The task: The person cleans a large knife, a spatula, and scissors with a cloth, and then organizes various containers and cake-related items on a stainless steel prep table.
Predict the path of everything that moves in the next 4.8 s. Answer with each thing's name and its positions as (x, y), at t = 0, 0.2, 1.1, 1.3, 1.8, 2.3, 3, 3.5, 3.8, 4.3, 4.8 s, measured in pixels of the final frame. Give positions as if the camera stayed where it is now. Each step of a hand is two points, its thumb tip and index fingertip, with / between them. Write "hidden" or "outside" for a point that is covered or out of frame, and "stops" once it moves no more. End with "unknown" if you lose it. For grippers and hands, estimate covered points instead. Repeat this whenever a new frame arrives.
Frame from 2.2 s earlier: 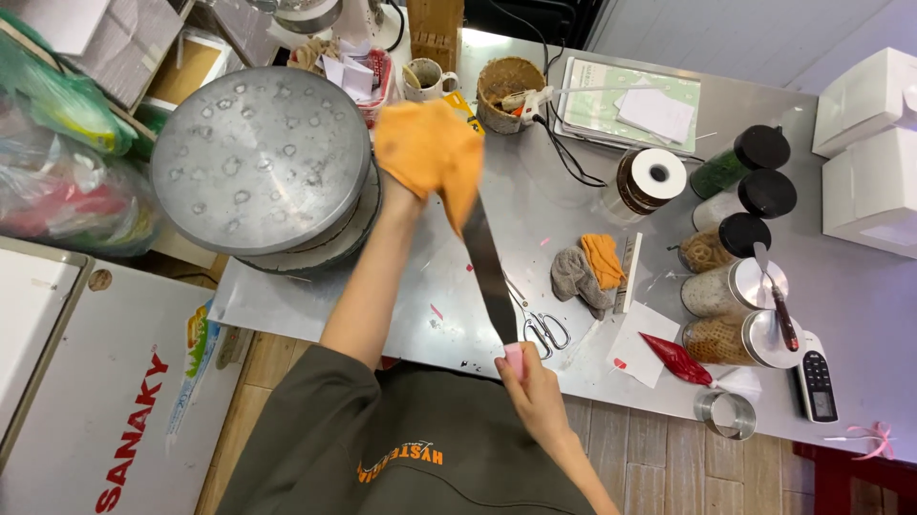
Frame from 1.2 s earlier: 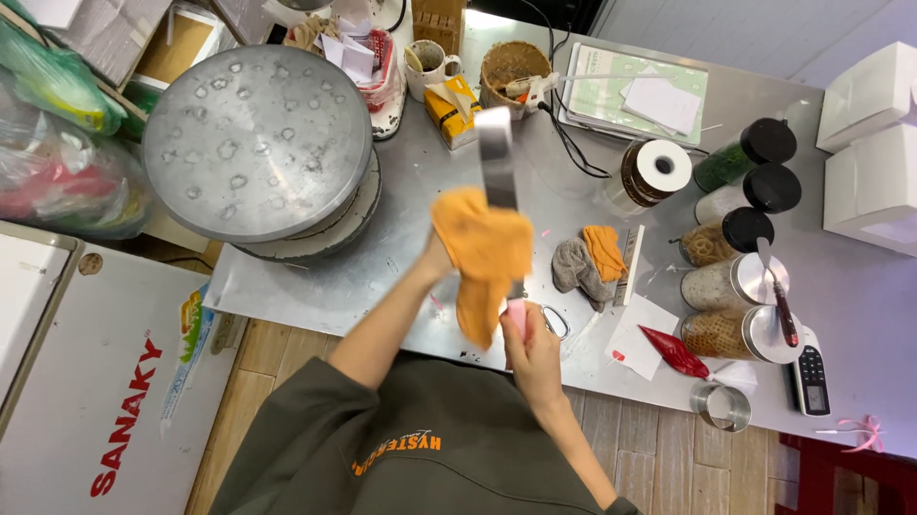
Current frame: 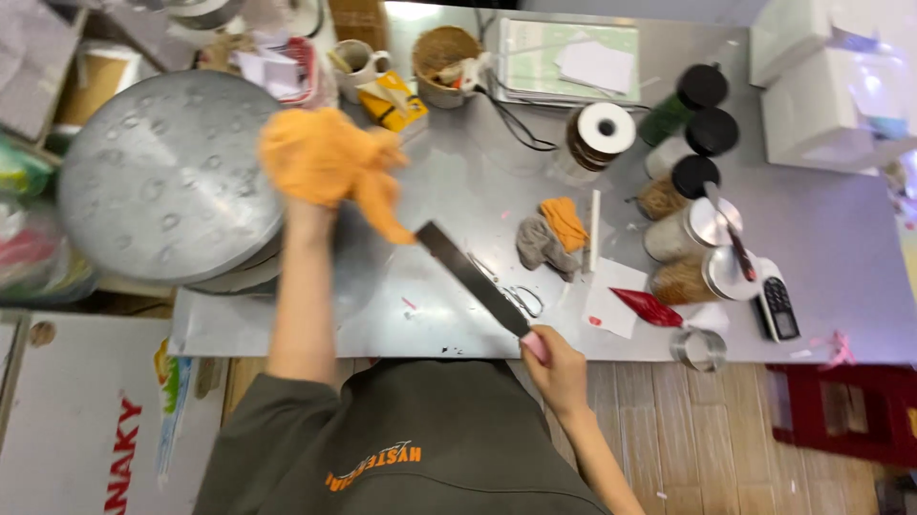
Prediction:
large orange cleaning cloth: (330, 162) (319, 176) (345, 279) (364, 282) (430, 279) (407, 215) (446, 264) (430, 262) (419, 259) (439, 292) (348, 245)
long spatula with pink handle: (483, 289) (596, 292) (610, 282) stops
metal scissors: (512, 290) (512, 290) (512, 290) (501, 278) (451, 291) (508, 286) (471, 309) (475, 311) (461, 331) (465, 334) (523, 354)
left hand: (328, 152)/(330, 136) (314, 167)/(314, 141) (350, 291)/(352, 276) (371, 297)/(371, 277) (461, 284)/(463, 268) (433, 224)/(430, 215) (486, 276)/(486, 262) (459, 270)/(459, 254) (453, 254)/(449, 251) (455, 295)/(463, 275) (365, 239)/(369, 218)
right hand: (524, 340)/(534, 328) (586, 315)/(593, 313) (550, 300)/(565, 278) (507, 306)/(512, 270) (525, 301)/(448, 292) (495, 310)/(517, 263) (460, 317)/(486, 266) (463, 338)/(487, 281) (452, 353)/(474, 292) (491, 344)/(452, 325) (521, 362)/(508, 333)

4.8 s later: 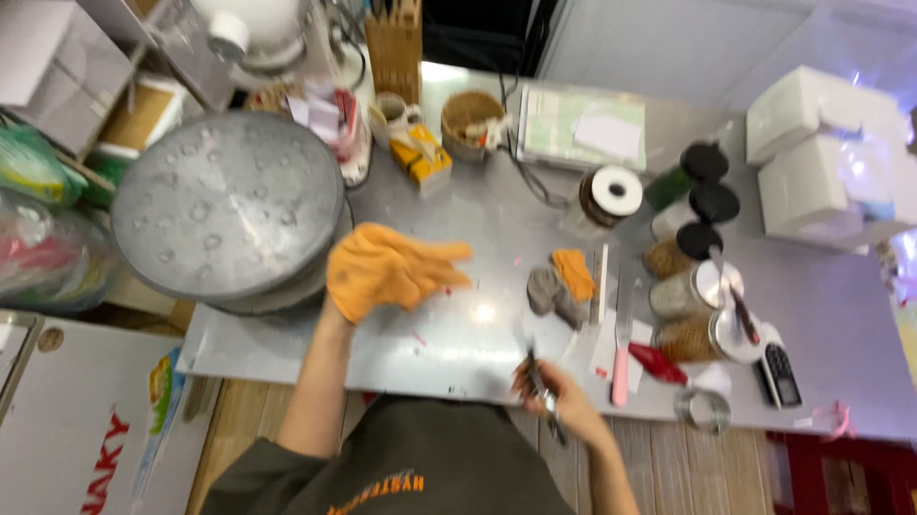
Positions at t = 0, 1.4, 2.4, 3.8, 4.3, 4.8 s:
large orange cleaning cloth: (384, 269) (352, 336) (453, 315) (435, 327) (311, 372) (280, 373)
metal scissors: (540, 389) (624, 329) stops
translucent plastic scraper sheet: hidden (481, 292) (536, 303) (499, 292) (492, 282) (331, 347)
left hand: (400, 265)/(406, 246) (378, 342)/(362, 310) (484, 335)/(481, 323) (449, 334)/(447, 314) (332, 363)/(336, 350) (307, 369)/(303, 361)
right hand: (534, 402)/(521, 372) (456, 277)/(455, 271) (557, 269)/(545, 289) (493, 302)/(484, 315) (458, 284)/(449, 305) (357, 288)/(355, 309)

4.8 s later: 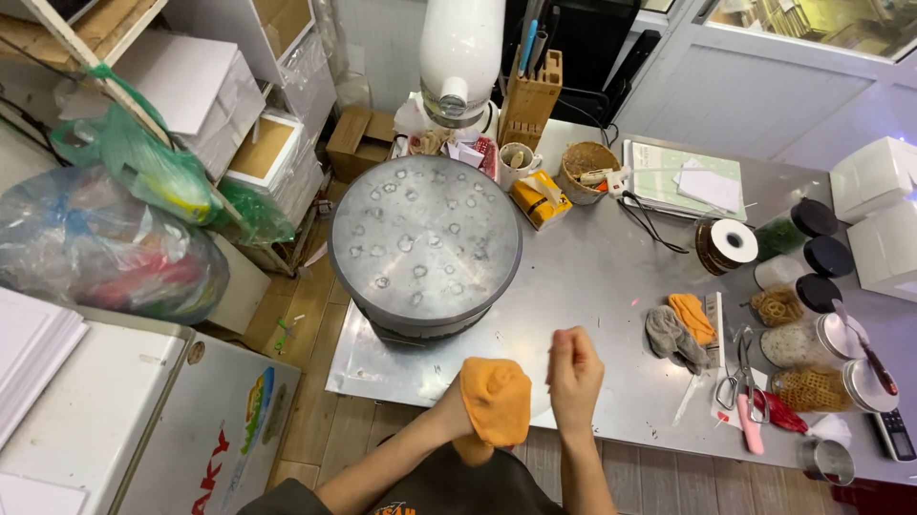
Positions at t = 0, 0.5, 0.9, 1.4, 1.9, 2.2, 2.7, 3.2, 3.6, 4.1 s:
large orange cleaning cloth: (494, 405) (513, 347) (529, 361) (615, 363) (663, 370) (654, 326) (601, 385) (591, 374) (594, 373) (614, 384)
translucent plastic scraper sheet: (542, 383) (540, 369) (574, 404) (678, 407) (785, 356) (737, 325) (747, 326) (665, 422) (640, 419) (637, 372)
left hand: (523, 403)/(514, 395) (524, 352)/(524, 340) (543, 365)/(545, 348) (637, 368)/(632, 357) (683, 380)/(668, 372) (675, 335)/(669, 320) (622, 382)/(627, 374) (610, 380)/(604, 374) (608, 388)/(605, 378) (638, 386)/(632, 393)
right hand: (570, 330)/(561, 349) (561, 351)/(557, 367) (584, 396)/(600, 401) (678, 394)/(698, 401) (813, 333)/(801, 346) (768, 302)/(758, 310) (760, 319)/(748, 338) (649, 403)/(670, 412) (636, 410)/(651, 420) (670, 362)/(664, 373)

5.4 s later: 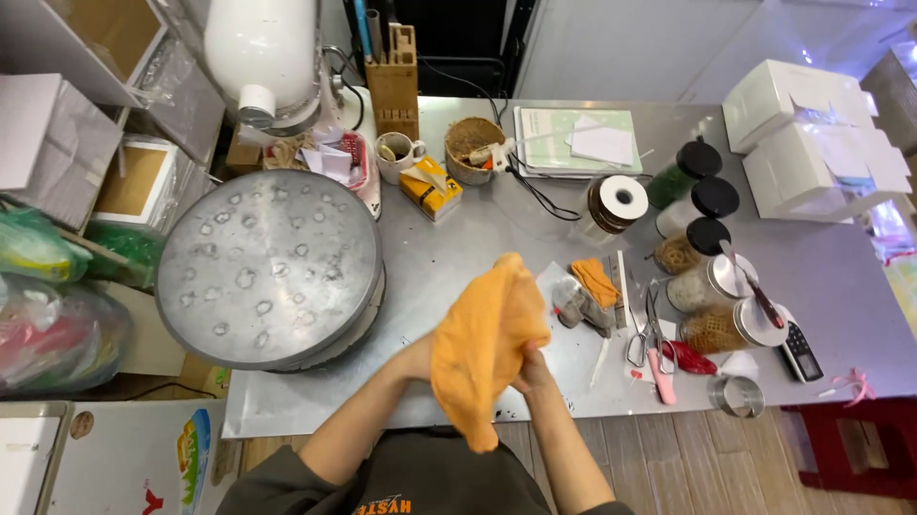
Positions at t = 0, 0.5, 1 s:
large orange cleaning cloth: (486, 343) (511, 300) (507, 310)
left hand: (484, 380)/(502, 334) (417, 309)/(436, 298) (430, 282)/(439, 258)
right hand: (534, 346)/(493, 314) (589, 319)/(578, 300) (590, 319)/(588, 292)

